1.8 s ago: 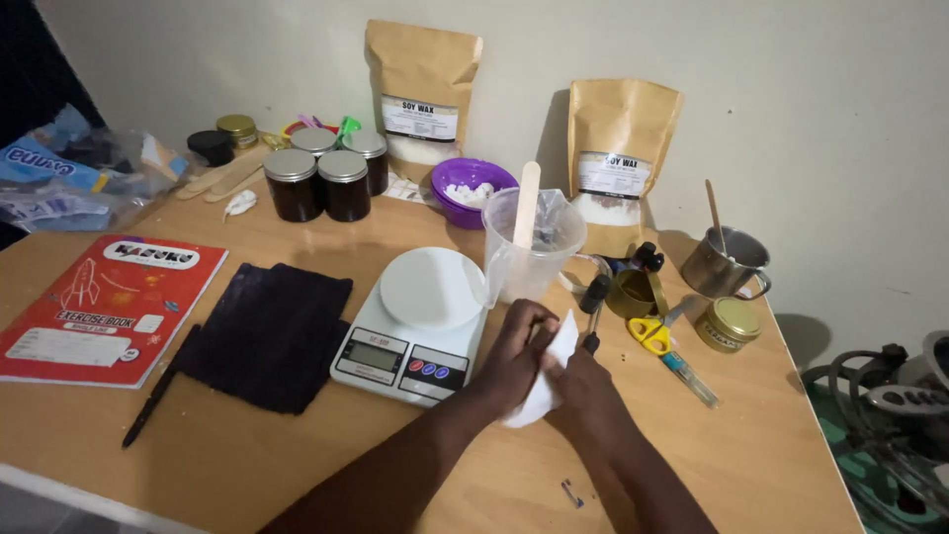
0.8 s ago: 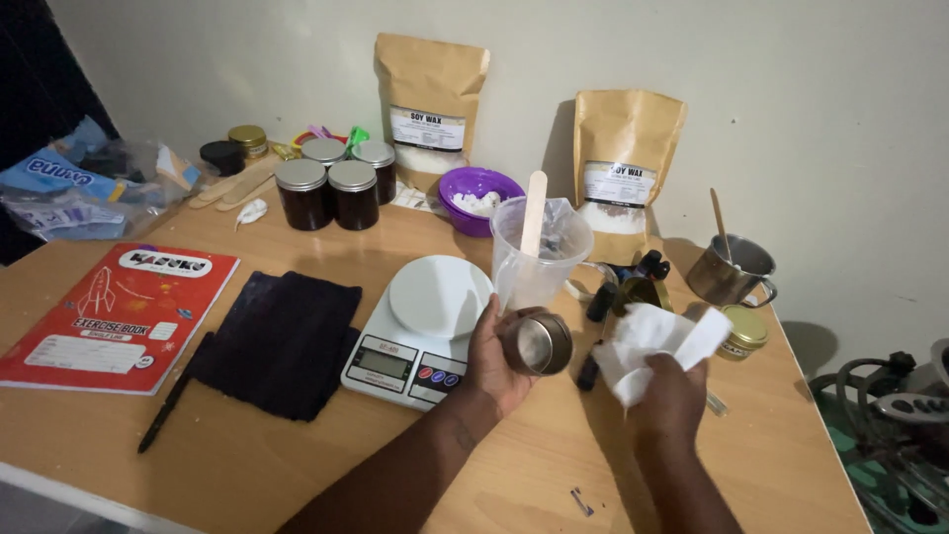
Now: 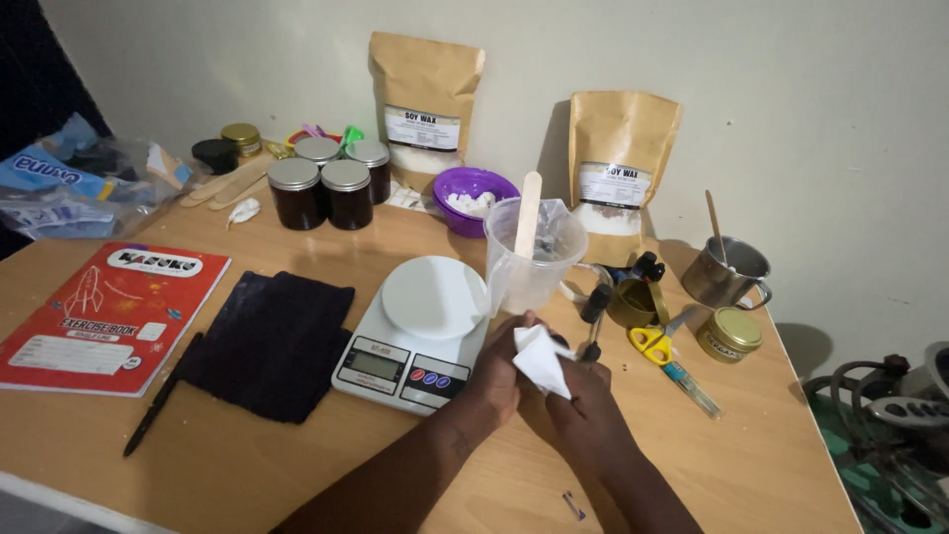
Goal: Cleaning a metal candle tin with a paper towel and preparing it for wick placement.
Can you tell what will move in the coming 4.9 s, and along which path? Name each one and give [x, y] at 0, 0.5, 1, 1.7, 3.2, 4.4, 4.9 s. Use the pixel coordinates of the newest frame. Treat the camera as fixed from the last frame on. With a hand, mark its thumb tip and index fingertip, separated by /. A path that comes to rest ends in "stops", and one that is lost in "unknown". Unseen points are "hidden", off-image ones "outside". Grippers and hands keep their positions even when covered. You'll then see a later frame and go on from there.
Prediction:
round metal candle tin: [546, 353] [546, 351] [547, 368] [548, 359] [556, 372] [566, 353] [583, 361]
white paper towel: [541, 360] [548, 371] [567, 378] [567, 381] [585, 372] [594, 344] [603, 337]
left hand: [531, 316]/[543, 327] [534, 317]/[546, 333] [550, 338]/[553, 344] [542, 333]/[539, 339] [554, 337]/[557, 344] [588, 358]/[558, 351] [575, 350]/[573, 343]
right hand: [555, 400]/[547, 399] [523, 401]/[516, 362] [541, 416]/[537, 410] [509, 410]/[515, 399] [534, 402]/[548, 378] [630, 373]/[604, 307] [628, 346]/[606, 317]

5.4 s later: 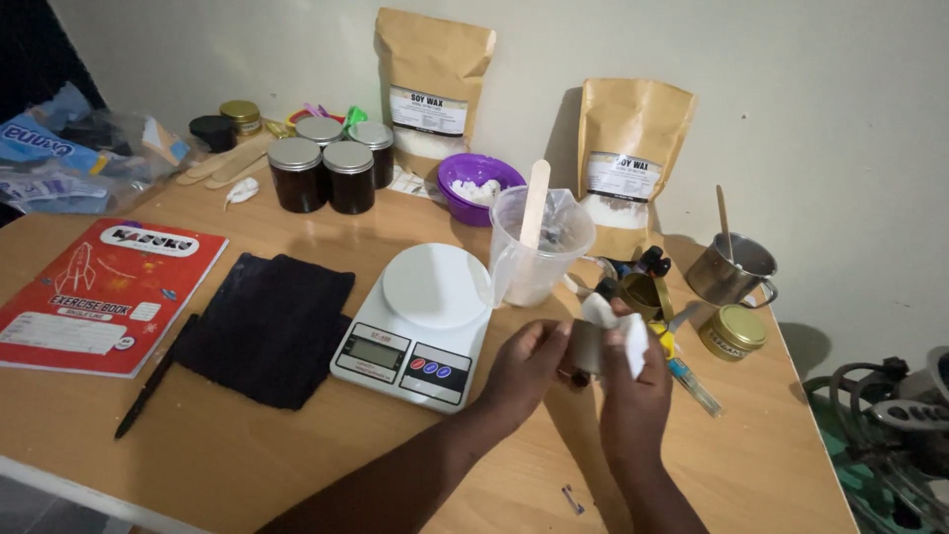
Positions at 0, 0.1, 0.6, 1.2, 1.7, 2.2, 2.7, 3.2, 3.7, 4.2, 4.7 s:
round metal candle tin: [584, 349] [575, 356] [588, 356] [556, 356] [569, 364] [542, 366] [552, 365] [583, 376] [592, 379] [551, 348] [548, 354]
white paper towel: [623, 332] [608, 338] [613, 326] [569, 346] [593, 327] [551, 352] [576, 330] [582, 320] [606, 391] [638, 358] [595, 370]
left hand: [566, 323]/[576, 336] [565, 331]/[586, 346] [562, 329]/[598, 339] [543, 317]/[576, 324] [535, 311]/[568, 308] [526, 316]/[552, 333] [528, 302]/[543, 319] [597, 369]/[567, 325] [618, 446]/[611, 339] [570, 383]/[535, 312] [604, 372]/[598, 338]
right hand: [614, 331]/[612, 306] [595, 341]/[591, 317] [627, 329]/[589, 312] [571, 357]/[555, 322] [595, 364]/[603, 327] [555, 372]/[535, 329] [597, 330]/[567, 304] [605, 332]/[570, 326] [611, 341]/[590, 343] [685, 351]/[652, 346] [602, 330]/[585, 358]

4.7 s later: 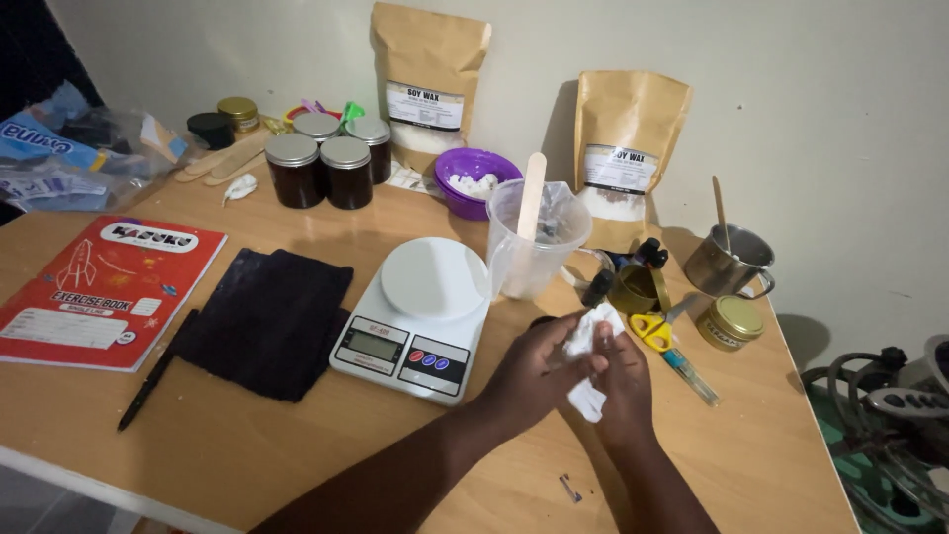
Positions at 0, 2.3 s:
white paper towel: [592, 356] [819, 372]
left hand: [601, 357]/[595, 325] [803, 351]/[792, 368]

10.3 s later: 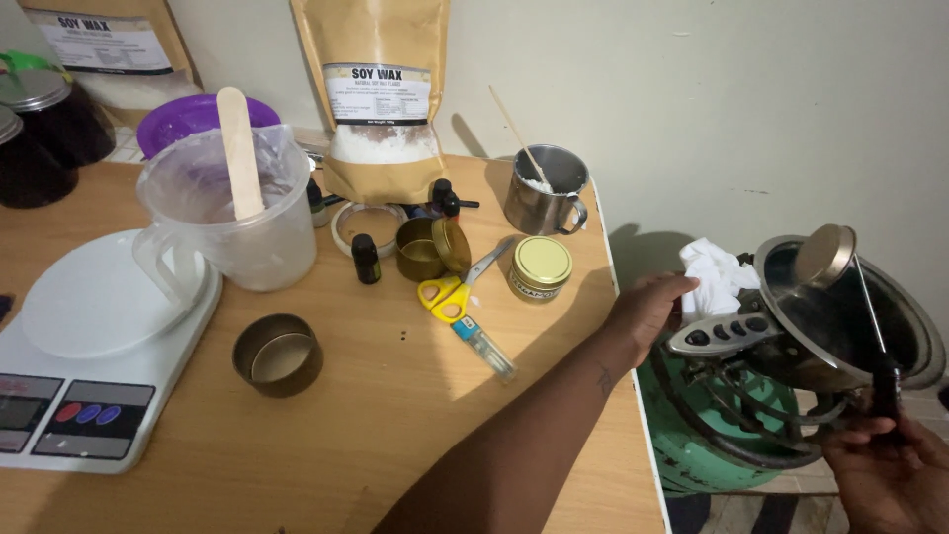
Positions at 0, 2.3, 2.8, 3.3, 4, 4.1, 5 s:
white paper towel: [713, 280] [912, 238] [914, 268] [893, 244] [858, 180] [781, 204] [315, 328]
round gold tin lid: [824, 257] hidden hidden hidden hidden [798, 211] [295, 311]
digital probe thermometer: [885, 384] hidden hidden outside outside outside [520, 365]
left hand: [696, 283]/[695, 290] [889, 244]/[899, 249] [860, 270]/[904, 261] [837, 249]/[869, 255] [854, 200]/[824, 225] [795, 196]/[757, 207] [246, 292]/[276, 287]

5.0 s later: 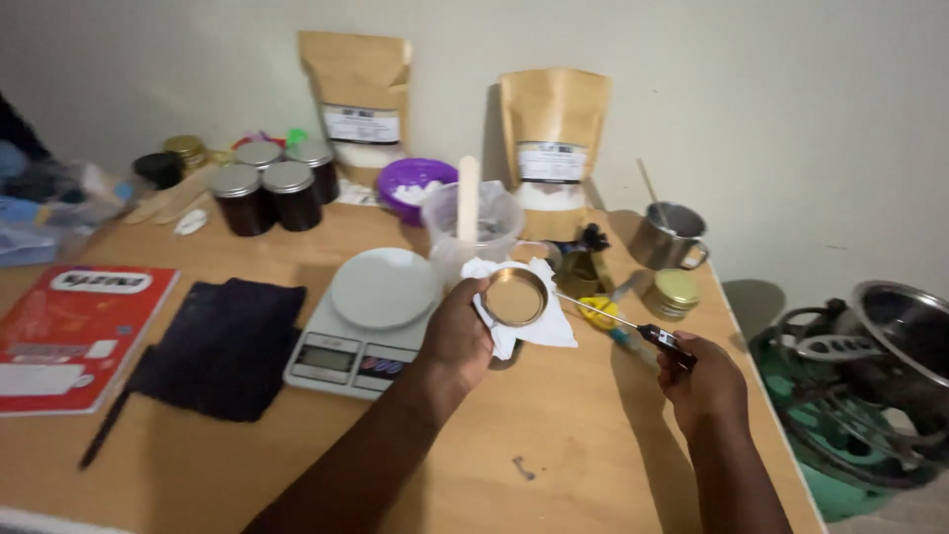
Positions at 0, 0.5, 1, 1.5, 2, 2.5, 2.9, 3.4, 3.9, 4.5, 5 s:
white paper towel: [526, 309] [512, 313] [530, 321] [550, 338] [563, 374] [553, 366] [564, 377] [553, 360] [554, 353] [577, 369] [586, 378]
round gold tin lid: [515, 297] [508, 302] [522, 308] [526, 329] [556, 376] [557, 373] [563, 378] [551, 365] [556, 355] [580, 374] [594, 386]
digital probe thermometer: [664, 344] [549, 335] [535, 330] [521, 325] [507, 321] stops
left hand: [489, 281]/[499, 281] [486, 297]/[488, 282] [500, 300]/[506, 291] [546, 371]/[494, 278] [582, 435]/[551, 315] [568, 411]/[542, 337] [581, 454]/[526, 319] [569, 401]/[561, 329] [558, 378]/[540, 328] [574, 407]/[562, 370] [571, 388]/[553, 374]
right hand: [683, 342]/[680, 341] [556, 348]/[570, 339] [598, 326]/[572, 325] [595, 322]/[554, 301] [588, 327]/[552, 313] [588, 332]/[565, 326] [603, 333]/[574, 345] [593, 331]/[563, 338] [592, 329]/[568, 335] [605, 334]/[587, 351] [624, 338]/[620, 348]

